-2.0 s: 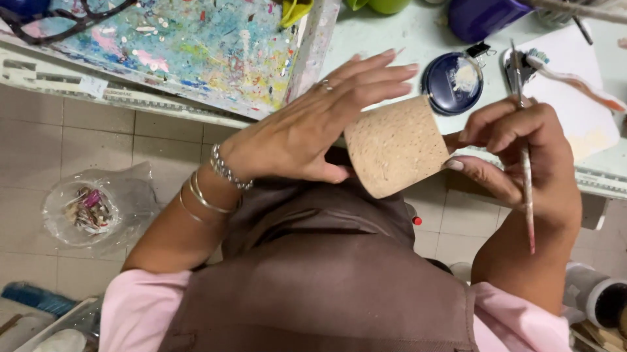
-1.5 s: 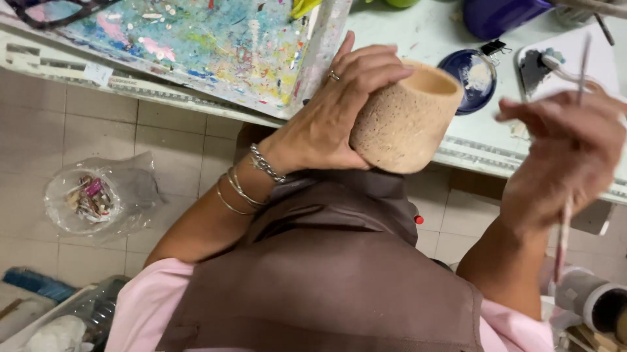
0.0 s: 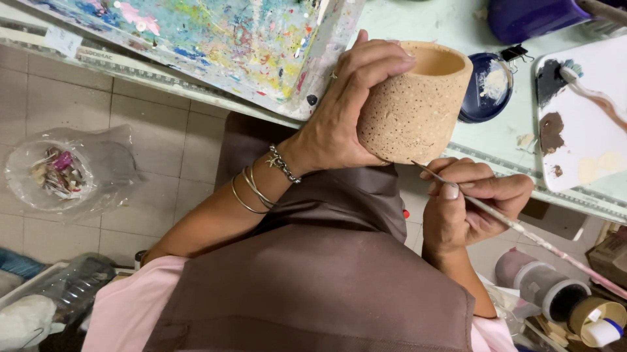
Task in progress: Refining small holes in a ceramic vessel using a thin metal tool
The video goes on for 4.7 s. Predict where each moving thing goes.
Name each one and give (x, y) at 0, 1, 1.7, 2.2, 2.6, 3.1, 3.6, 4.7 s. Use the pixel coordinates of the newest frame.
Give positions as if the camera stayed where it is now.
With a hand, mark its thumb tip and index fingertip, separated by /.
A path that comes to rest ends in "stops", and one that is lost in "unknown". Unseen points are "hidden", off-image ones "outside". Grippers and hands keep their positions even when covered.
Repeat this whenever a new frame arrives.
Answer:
right hand: (449, 184)/(474, 189) (442, 178)/(470, 189) (442, 176)/(467, 186) (447, 178)/(470, 186) (457, 175)/(480, 184) stops

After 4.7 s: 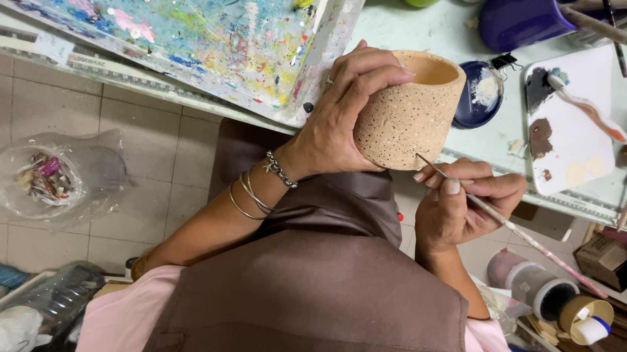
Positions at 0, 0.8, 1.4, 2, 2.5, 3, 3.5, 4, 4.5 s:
thin pink-handled pointed tool: (511, 227) (504, 227) (503, 227) (507, 225) (506, 224) (503, 227) (499, 225) stops
right hand: (454, 180)/(476, 190) (447, 175)/(471, 185) (445, 174)/(468, 185) (456, 174)/(477, 184) (453, 170)/(474, 183) (452, 175)/(474, 186) (444, 168)/(465, 183) stops

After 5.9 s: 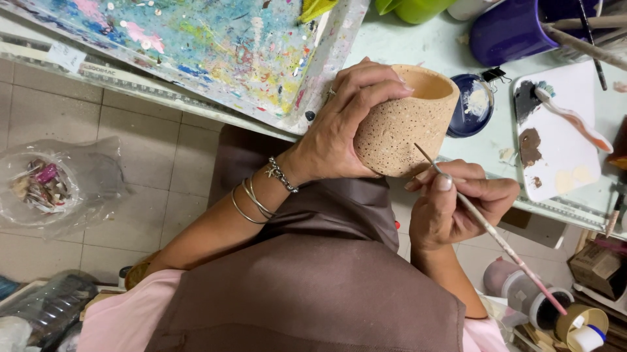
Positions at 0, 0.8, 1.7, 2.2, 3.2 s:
right hand: (446, 177)/(468, 189) (440, 173)/(460, 187) (446, 175)/(466, 188) (445, 171)/(462, 183) (475, 180)/(487, 190)

